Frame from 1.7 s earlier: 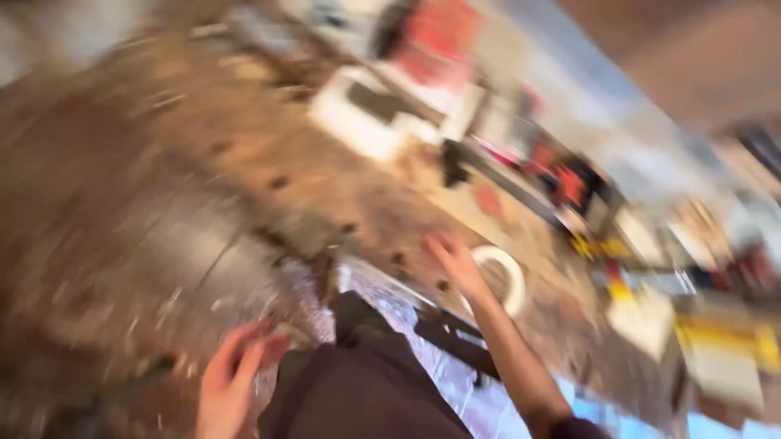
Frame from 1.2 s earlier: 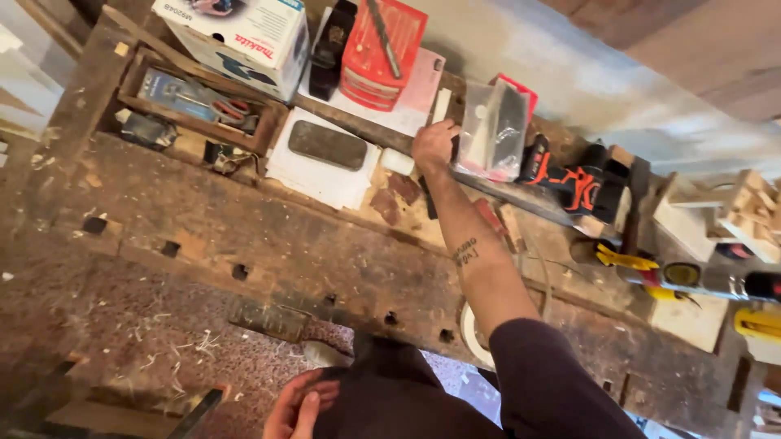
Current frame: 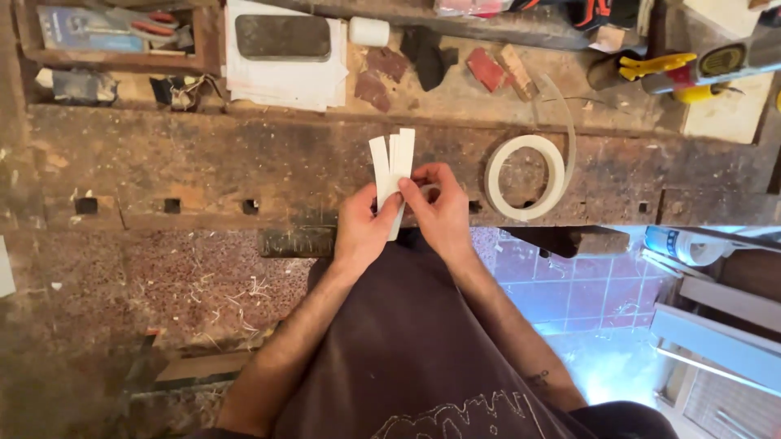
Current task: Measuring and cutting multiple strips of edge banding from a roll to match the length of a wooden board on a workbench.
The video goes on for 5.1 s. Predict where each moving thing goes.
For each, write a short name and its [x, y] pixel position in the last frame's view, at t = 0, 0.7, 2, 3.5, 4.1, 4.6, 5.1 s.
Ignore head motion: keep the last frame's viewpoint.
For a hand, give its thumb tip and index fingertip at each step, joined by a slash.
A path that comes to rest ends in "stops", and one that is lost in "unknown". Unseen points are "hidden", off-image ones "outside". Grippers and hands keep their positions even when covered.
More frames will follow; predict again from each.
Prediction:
bundle of short white edge banding strips: [393, 180] [412, 162] [425, 170] [442, 188] [441, 186] [444, 183] [435, 184]
left hand: [400, 191]/[400, 198] [412, 180]/[404, 183] [405, 173]/[413, 187] [427, 194]/[429, 202] [423, 195]/[427, 200] [422, 193]/[426, 200] [428, 195]/[418, 191]
right hand: [399, 183]/[412, 177] [422, 163]/[421, 161] [450, 156]/[449, 161] [416, 177]/[430, 181] [415, 178]/[431, 178] [420, 175]/[430, 167] [413, 174]/[423, 171]

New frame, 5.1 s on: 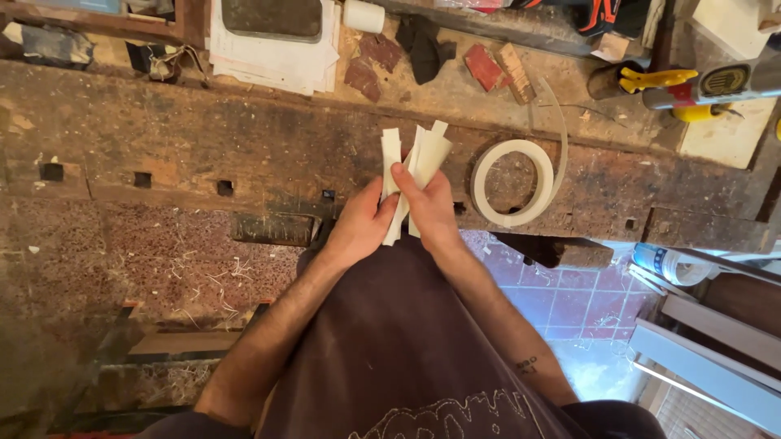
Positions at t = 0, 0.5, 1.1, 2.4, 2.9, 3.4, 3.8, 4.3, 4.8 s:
bundle of short white edge banding strips: [409, 180] [390, 177] [368, 165] [68, 143] stops
left hand: [401, 192]/[393, 187] [403, 205]/[383, 176] [375, 188]/[364, 175] [105, 280]/[146, 233] [309, 371]/[317, 367] outside outside outside outside
right hand: [386, 168]/[398, 166] [384, 169]/[398, 161] [378, 173]/[383, 156] [437, 253]/[431, 252] unknown

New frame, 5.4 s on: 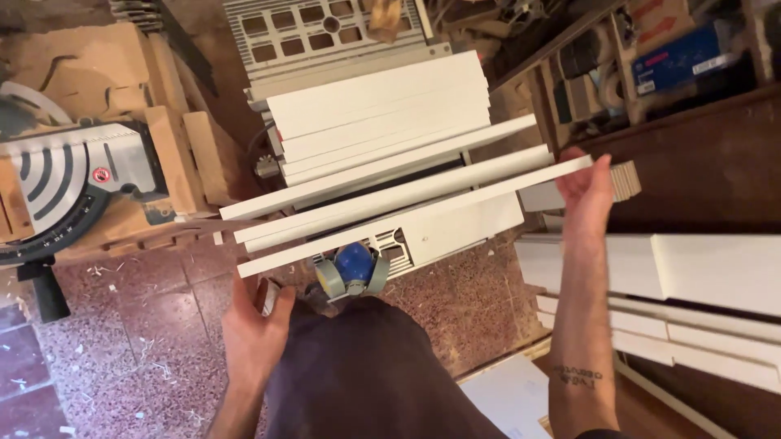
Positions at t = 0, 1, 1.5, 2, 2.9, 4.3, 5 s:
white board with a label: [415, 216] outside outside outside outside outside outside
left hand: [288, 290]/[246, 254] outside unknown
right hand: [606, 158]/[570, 150] outside outside outside outside outside outside

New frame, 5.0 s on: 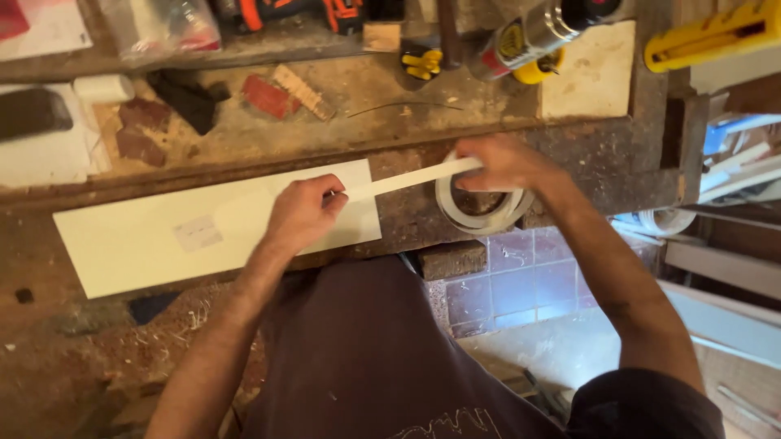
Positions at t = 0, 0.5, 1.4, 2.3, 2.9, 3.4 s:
roll of white edge banding: [483, 193] [474, 180] stops
long white edge banding strip: hidden hidden hidden [81, 243] outside outside
left hand: [344, 199]/[343, 194] [137, 232]/[131, 224] [78, 248]/[72, 238] [274, 243]/[272, 224] [254, 243]/[252, 244] [43, 294]/[54, 281]
right hand: [464, 192]/[460, 170] [376, 206]/[384, 206] [370, 194]/[380, 190] [321, 239]/[321, 230] [265, 245]/[259, 235] [286, 237]/[280, 237]

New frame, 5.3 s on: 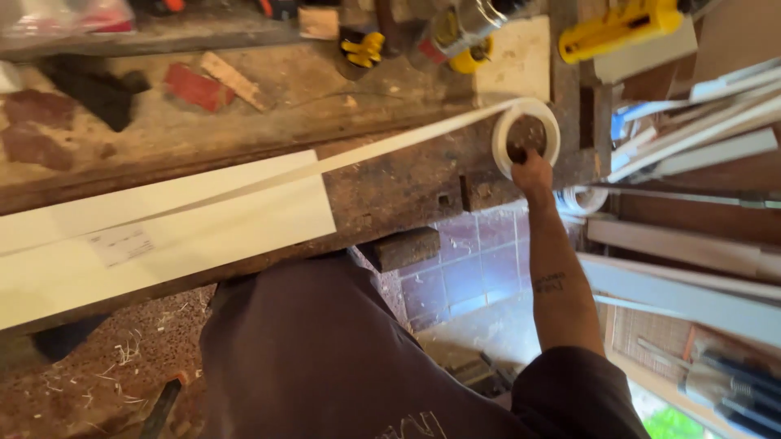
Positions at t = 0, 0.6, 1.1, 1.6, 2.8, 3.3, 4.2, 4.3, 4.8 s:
roll of white edge banding: [526, 139] [461, 160] stops
long white edge banding strip: hidden hidden [116, 248] [124, 241] [64, 233] outside outside stops
right hand: [521, 167]/[523, 153] [168, 266]/[173, 256] [311, 199]/[325, 204] [314, 193]/[327, 197] [319, 227]/[323, 230] [333, 211]/[334, 201] [246, 236]/[241, 214] [243, 239]/[233, 204] [323, 201]/[326, 193]

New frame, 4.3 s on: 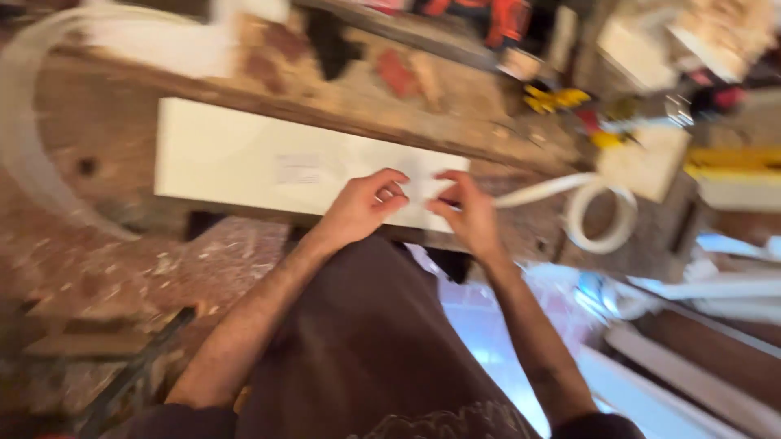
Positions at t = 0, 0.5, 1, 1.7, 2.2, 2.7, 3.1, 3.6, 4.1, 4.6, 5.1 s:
roll of white edge banding: [600, 215] [600, 215] [561, 212] [600, 233] stops
long white edge banding strip: hidden hidden hidden hidden [317, 166] [325, 168] [322, 169] [354, 132] [376, 140] [117, 111] [36, 110]
left hand: [401, 201]/[406, 179] [355, 149]/[358, 145] [203, 144]/[202, 141] [191, 140]/[192, 135] [171, 138]/[156, 122] [175, 140]/[167, 135] [168, 148]/[165, 138] [443, 180]/[454, 161] [483, 197]/[482, 199] [282, 213]/[285, 197] [302, 210]/[313, 178]
right hand: [428, 204]/[438, 174] [485, 202]/[490, 197] [509, 200]/[529, 177] [497, 206]/[516, 180] [461, 199]/[462, 192] [467, 190]/[473, 191] [468, 196]/[486, 185] [498, 209]/[496, 201] [496, 204]/[498, 204] [484, 203]/[487, 195] [435, 209]/[439, 197]

